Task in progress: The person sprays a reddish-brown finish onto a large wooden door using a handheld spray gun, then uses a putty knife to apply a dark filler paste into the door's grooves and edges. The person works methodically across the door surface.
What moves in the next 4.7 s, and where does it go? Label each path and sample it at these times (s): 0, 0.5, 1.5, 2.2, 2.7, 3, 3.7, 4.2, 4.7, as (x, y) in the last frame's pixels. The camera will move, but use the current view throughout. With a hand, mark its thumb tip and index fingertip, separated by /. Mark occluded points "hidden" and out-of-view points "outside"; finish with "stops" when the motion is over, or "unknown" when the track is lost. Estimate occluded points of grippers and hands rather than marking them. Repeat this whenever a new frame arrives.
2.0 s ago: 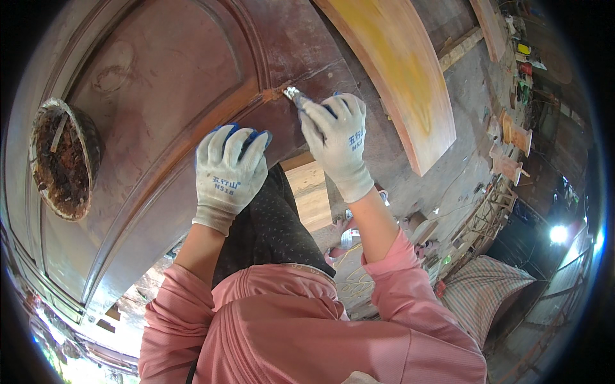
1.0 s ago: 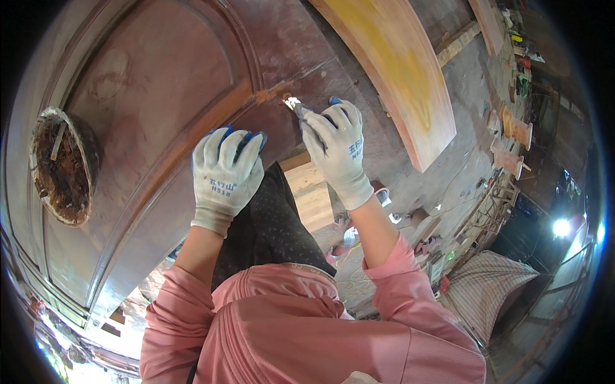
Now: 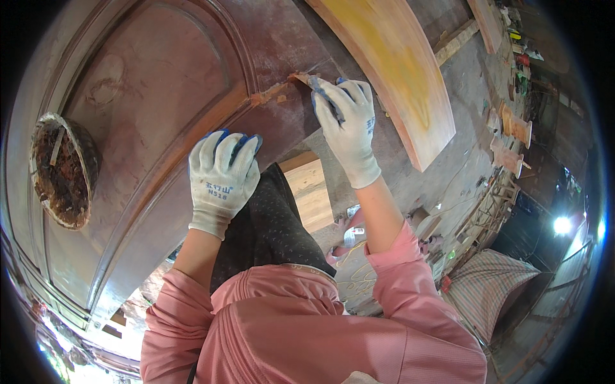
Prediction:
small metal putty knife: (313, 84) (303, 93) (319, 84) (332, 74) (340, 70) (336, 72) (326, 76) (297, 101) (272, 104)
right hand: (313, 103)/(315, 92) (305, 107)/(304, 97) (324, 94)/(326, 83) (335, 85)/(336, 75) (342, 84)/(343, 74) (339, 86)/(341, 76) (322, 87)/(326, 80) (296, 114)/(298, 103) (280, 119)/(275, 107)

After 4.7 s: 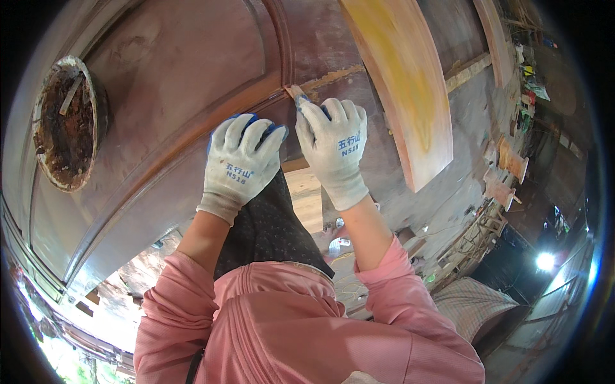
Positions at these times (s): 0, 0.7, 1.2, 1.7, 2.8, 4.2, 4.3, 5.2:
small metal putty knife: (301, 99) (299, 102) (313, 91) (288, 82) (285, 75) (301, 89) (302, 88) (308, 96)
left hand: (270, 151)/(281, 131) (276, 151)/(282, 131) (278, 153)/(286, 130) (278, 152)/(288, 132) (285, 151)/(292, 131) (292, 156)/(297, 133) (292, 156)/(297, 133) (281, 151)/(288, 131)
right hand: (305, 115)/(303, 102) (304, 112)/(306, 103) (321, 102)/(317, 89) (303, 90)/(298, 84) (297, 71)/(292, 68) (312, 86)/(306, 81) (312, 86)/(305, 79) (307, 116)/(307, 98)

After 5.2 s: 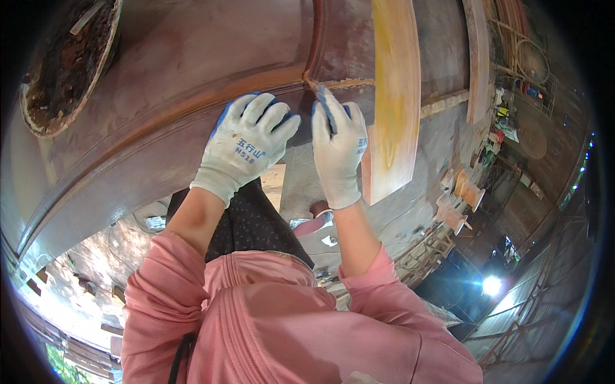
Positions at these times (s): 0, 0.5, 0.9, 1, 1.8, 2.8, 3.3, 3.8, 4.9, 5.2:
small metal putty knife: (320, 94) (319, 94) (328, 93) (324, 93) (318, 94) (314, 98) (318, 96) (318, 95) (314, 101) (347, 98)
right hand: (314, 112)/(318, 95) (320, 108)/(323, 92) (327, 104)/(331, 91) (326, 103)/(330, 91) (320, 105)/(325, 96) (310, 122)/(313, 102) (318, 116)/(323, 97) (318, 114)/(323, 96) (316, 115)/(317, 99) (345, 109)/(347, 97)

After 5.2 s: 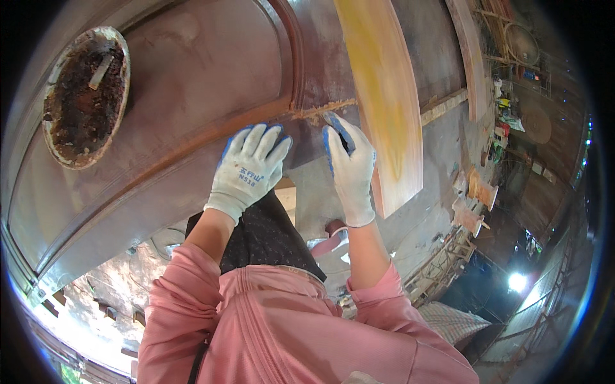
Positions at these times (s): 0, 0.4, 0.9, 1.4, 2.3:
small metal putty knife: (332, 120) (305, 24) outside outside outside
left hand: (276, 163)/(285, 141) (275, 167)/(284, 148) (240, 35)/(232, 14) stops
right hand: (331, 131)/(332, 119) (309, 36)/(306, 22) outside outside outside

